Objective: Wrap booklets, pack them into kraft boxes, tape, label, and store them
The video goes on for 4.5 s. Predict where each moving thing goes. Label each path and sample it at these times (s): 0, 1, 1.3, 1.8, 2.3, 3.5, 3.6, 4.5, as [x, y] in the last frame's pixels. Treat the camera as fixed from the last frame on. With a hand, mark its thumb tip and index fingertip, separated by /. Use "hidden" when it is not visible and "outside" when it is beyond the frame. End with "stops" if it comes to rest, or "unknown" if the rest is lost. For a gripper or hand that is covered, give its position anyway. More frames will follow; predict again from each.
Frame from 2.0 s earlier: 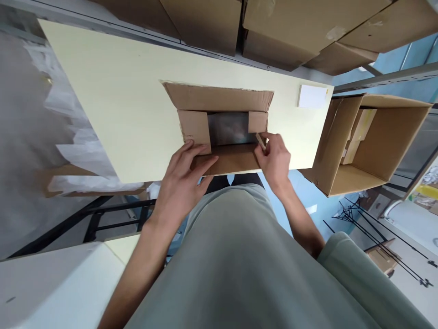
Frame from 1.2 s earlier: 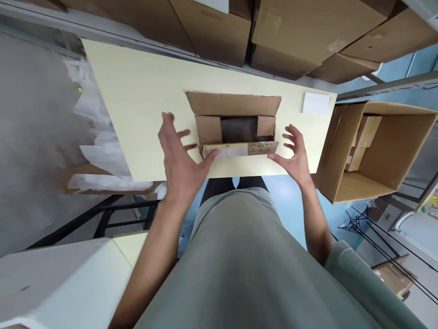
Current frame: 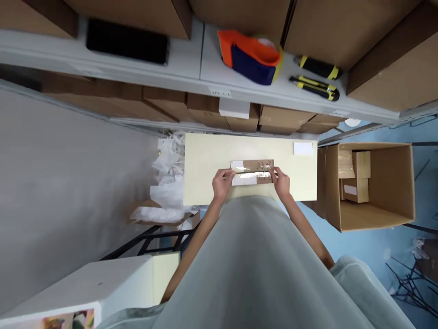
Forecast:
small kraft box: [252, 172] [228, 176] [228, 176] [228, 176] [228, 176] [228, 176] [228, 176] [235, 171]
orange and blue tape dispenser: [250, 57] [251, 64] [251, 67] [249, 163] [242, 188] [267, 178] [264, 173] [261, 173]
left hand: [233, 173]/[232, 174] [248, 84]/[257, 72] [226, 135]/[228, 123] [215, 215]/[217, 209] [159, 243]/[165, 207] [201, 185]/[203, 184] [210, 181]/[211, 181] [228, 174]/[225, 169]

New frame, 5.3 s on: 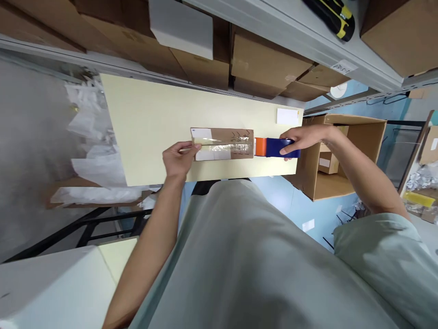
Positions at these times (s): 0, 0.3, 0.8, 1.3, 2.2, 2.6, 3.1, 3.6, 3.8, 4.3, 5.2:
small kraft box: [222, 143] [226, 143] [228, 144] [225, 145] [195, 165] [195, 165] [208, 148] [212, 146] [210, 149] [204, 134] [206, 141]
orange and blue tape dispenser: [267, 144] [279, 144] [281, 145] [263, 147] outside outside outside stops
left hand: [202, 144]/[194, 144] [206, 141]/[193, 143] [206, 136]/[194, 143] [200, 144]/[194, 142] outside [177, 57]/[174, 5] [186, 148]/[181, 140] [195, 143]/[192, 141] [186, 146]/[186, 140] [176, 151]/[180, 143] [186, 157]/[186, 152]

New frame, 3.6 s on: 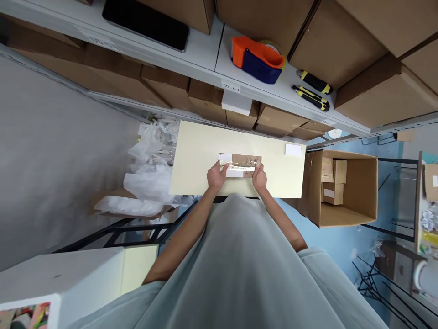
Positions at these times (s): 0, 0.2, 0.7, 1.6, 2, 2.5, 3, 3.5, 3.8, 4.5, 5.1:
small kraft box: [240, 166] [239, 168] [237, 158] [235, 163] [236, 164] [239, 165] stops
orange and blue tape dispenser: [258, 59] [258, 59] [258, 59] [258, 59] [258, 59] [258, 59] [257, 63] [278, 173] [286, 222] [297, 253] [306, 212]
left hand: [227, 164]/[224, 163] [221, 166]/[221, 162] [215, 169]/[217, 164] [219, 173]/[219, 171] [218, 173]/[218, 170] [219, 165]/[213, 160] [279, 144]/[273, 133] [274, 206]/[269, 195] [277, 242]/[275, 234] [294, 272]/[288, 255] [307, 228]/[306, 225]
right hand: [257, 165]/[258, 165] [257, 165]/[258, 165] [255, 171]/[254, 172] [252, 175]/[251, 176] [252, 176]/[251, 175] [254, 167]/[255, 159] [258, 73]/[254, 60] [278, 184]/[269, 169] [285, 241]/[275, 218] [290, 254]/[286, 241] [301, 214]/[297, 213]

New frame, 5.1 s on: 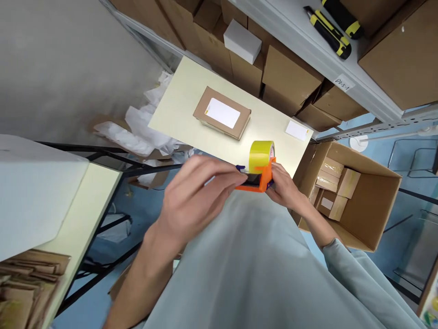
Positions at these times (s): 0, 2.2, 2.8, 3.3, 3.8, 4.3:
small kraft box: [222, 113] [217, 103] [227, 106] [227, 107] [208, 121] [207, 123]
orange and blue tape dispenser: [258, 170] [242, 160] [265, 165] [262, 120] [222, 149] [240, 160]
left hand: [240, 180]/[243, 178] [227, 122]/[217, 116] [230, 123]/[221, 120] [229, 125]/[221, 120] [189, 107]/[189, 119] [184, 106]/[190, 116]
right hand: [260, 184]/[256, 180] [240, 165]/[239, 165] [264, 168]/[264, 171] [264, 121]/[264, 124] [227, 153]/[222, 155] [247, 161]/[240, 159]

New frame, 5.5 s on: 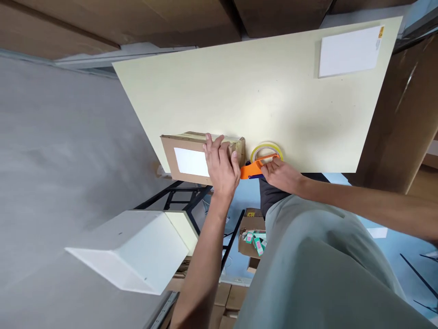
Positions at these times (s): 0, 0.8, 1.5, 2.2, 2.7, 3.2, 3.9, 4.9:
small kraft box: [200, 158] [204, 158] [162, 180] [78, 267] [182, 177] [147, 158] [229, 167] [257, 116]
orange and blue tape dispenser: [262, 162] [260, 113] [254, 123] hidden hidden hidden hidden hidden
left hand: [236, 153]/[234, 143] [244, 158]/[243, 148] [234, 154]/[228, 135] unknown
right hand: [268, 170]/[264, 169] [267, 128]/[266, 121] [239, 140]/[246, 122] unknown

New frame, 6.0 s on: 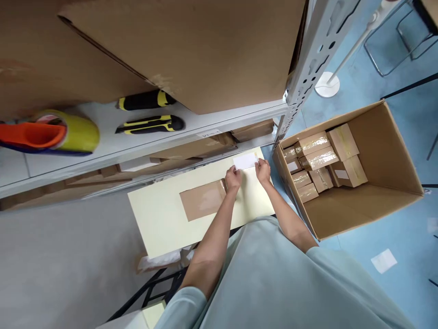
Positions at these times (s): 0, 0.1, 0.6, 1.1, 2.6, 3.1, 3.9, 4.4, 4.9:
white label with yellow mark: [246, 161] [246, 161] [244, 159] [259, 158] [263, 155] [265, 156] [265, 157] [246, 185] [154, 243]
right hand: [257, 163]/[255, 162] [257, 163]/[255, 162] [253, 162]/[252, 158] [268, 151]/[267, 154] [273, 147]/[273, 151] [275, 149]/[275, 152] [278, 150]/[277, 153] [245, 199]/[247, 199] [163, 268]/[173, 246]

